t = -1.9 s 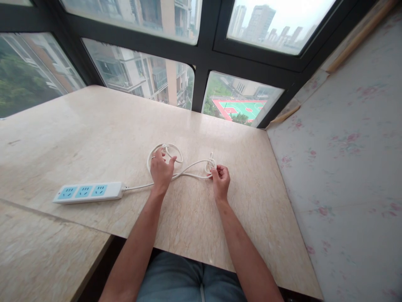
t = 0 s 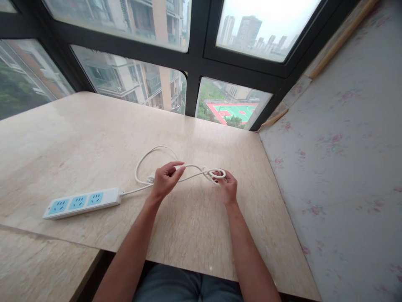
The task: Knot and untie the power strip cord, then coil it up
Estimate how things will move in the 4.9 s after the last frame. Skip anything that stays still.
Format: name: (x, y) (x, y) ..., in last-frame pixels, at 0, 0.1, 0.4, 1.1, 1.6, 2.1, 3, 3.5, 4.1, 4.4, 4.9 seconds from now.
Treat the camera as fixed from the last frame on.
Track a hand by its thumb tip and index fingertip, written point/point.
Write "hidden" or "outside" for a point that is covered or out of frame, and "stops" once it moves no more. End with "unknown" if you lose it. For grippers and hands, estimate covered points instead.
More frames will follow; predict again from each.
white power strip with blue sockets and cord: (83, 203) (87, 201) (104, 195) (108, 194) (108, 194) (120, 193) (108, 192) (108, 193) (108, 190) stops
left hand: (185, 168)/(184, 167) (183, 167)/(180, 164) (183, 168)/(176, 164) (181, 167)/(179, 171) (185, 168)/(184, 172) (175, 163)/(173, 165) (190, 178)/(195, 179) (173, 174)/(171, 178) (169, 168)/(170, 168) stops
right hand: (214, 174)/(215, 172) (218, 173)/(219, 171) (232, 171)/(231, 173) (232, 173)/(238, 169) (187, 189)/(182, 178) (197, 182)/(193, 181) (197, 185)/(192, 172) (187, 187)/(187, 183) (197, 197)/(195, 202) (207, 199)/(208, 202) (162, 223)/(160, 206)

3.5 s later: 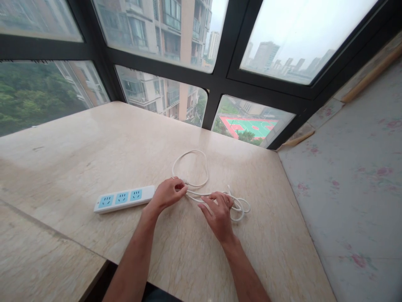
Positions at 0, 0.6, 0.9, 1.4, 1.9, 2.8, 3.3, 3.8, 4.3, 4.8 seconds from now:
white power strip with blue sockets and cord: (125, 199) (126, 196) (127, 196) (128, 196) (123, 197) (122, 198) (121, 197) (134, 193) (129, 194) (100, 205)
left hand: (187, 187)/(184, 191) (185, 180)/(185, 180) (184, 178)/(184, 179) (184, 178)/(184, 179) (178, 173)/(178, 173) (197, 182)/(199, 171) (217, 183)/(218, 180) (222, 181)/(220, 184) (211, 170)/(210, 171) (190, 165)/(190, 165)
right hand: (201, 203)/(201, 199) (211, 217)/(208, 221) (222, 220)/(222, 224) (172, 240)/(172, 221) (246, 237)/(236, 242) (242, 197)/(244, 186) (252, 198)/(246, 188) (238, 191)/(236, 173) (236, 207)/(231, 209) (285, 185)/(279, 187)

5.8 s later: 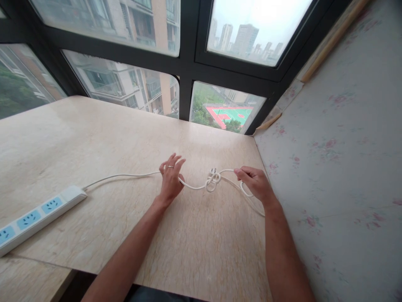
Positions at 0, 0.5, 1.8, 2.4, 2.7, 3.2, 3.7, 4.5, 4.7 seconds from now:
white power strip with blue sockets and cord: (38, 220) (38, 220) (35, 218) (39, 217) (43, 217) (40, 219) (35, 219) (28, 226) (30, 226)
left hand: (176, 176)/(185, 161) (170, 175)/(180, 175) (171, 166)/(177, 161) (205, 187)/(200, 187) (209, 192)/(204, 187) (202, 178)/(194, 177) (202, 178)/(194, 177) (203, 182)/(193, 177) (199, 179)/(190, 175)
right hand: (236, 170)/(241, 182) (234, 172)/(235, 171) (235, 192)/(236, 189) (239, 172)/(235, 170) (227, 171)/(219, 170) (211, 184)/(210, 185) (204, 186)/(205, 197) (215, 189)/(209, 184) (209, 194)/(205, 185)

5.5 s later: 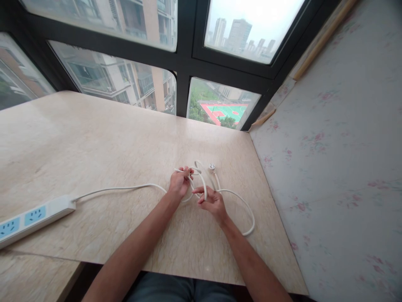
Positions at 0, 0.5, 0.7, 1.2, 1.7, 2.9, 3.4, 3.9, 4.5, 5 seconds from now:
white power strip with blue sockets and cord: (36, 219) (27, 223) (31, 221) (37, 220) (34, 220) (35, 220) (32, 220) (11, 229) (3, 233) (6, 231)
left hand: (193, 169)/(184, 170) (198, 174)/(194, 171) (198, 173)/(196, 171) (198, 179)/(196, 163) (190, 170)/(185, 161) (193, 182)/(195, 180) (194, 197)/(196, 194) (198, 197)/(204, 190) (199, 183)/(200, 173) (195, 171)/(192, 164)
right hand: (199, 204)/(201, 203) (213, 184)/(203, 180) (215, 181)/(203, 181) (210, 184)/(206, 182) (214, 193)/(213, 185) (221, 183)/(223, 176) (243, 174)/(242, 170) (214, 159)/(216, 155) (206, 185)/(205, 178) (220, 210)/(210, 204)

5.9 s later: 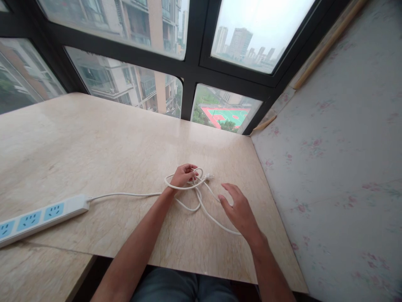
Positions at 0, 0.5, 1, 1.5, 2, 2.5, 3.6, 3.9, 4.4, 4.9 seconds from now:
white power strip with blue sockets and cord: (40, 219) (34, 220) (35, 220) (38, 220) (39, 220) (35, 221) (34, 222) (37, 221) (33, 224) outside
left hand: (200, 173)/(197, 169) (198, 173)/(194, 169) (197, 181)/(196, 176) (196, 178)/(194, 173) (197, 177)/(195, 173) (197, 170)/(194, 167) (191, 165)/(191, 166) (188, 162)/(184, 162) (197, 215)/(194, 213) (166, 204)/(167, 205)
right hand: (222, 195)/(220, 185) (210, 192)/(204, 193) (244, 203)/(239, 208) (271, 210)/(268, 209) (235, 198)/(229, 183) (224, 180)/(220, 182) (263, 177)/(265, 179) (258, 170)/(260, 171) (218, 197)/(217, 190) (222, 198)/(217, 197)

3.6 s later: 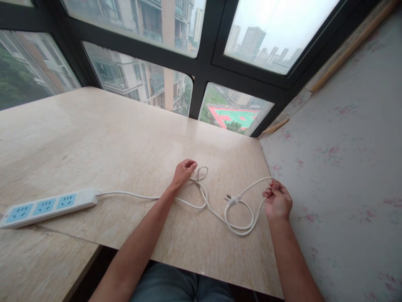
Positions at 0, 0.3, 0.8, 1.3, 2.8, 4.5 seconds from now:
white power strip with blue sockets and cord: (50, 207) (51, 206) (49, 209) (7, 224) outside outside
left hand: (197, 164)/(197, 165) (195, 161)/(191, 161) (201, 214)/(198, 213) (171, 201)/(172, 202) (123, 172)/(122, 171) (259, 213)/(257, 194)
right hand: (272, 182)/(274, 184) (267, 174)/(268, 175) (223, 199)/(222, 191) (227, 200)/(222, 199) (267, 192)/(261, 190) unknown

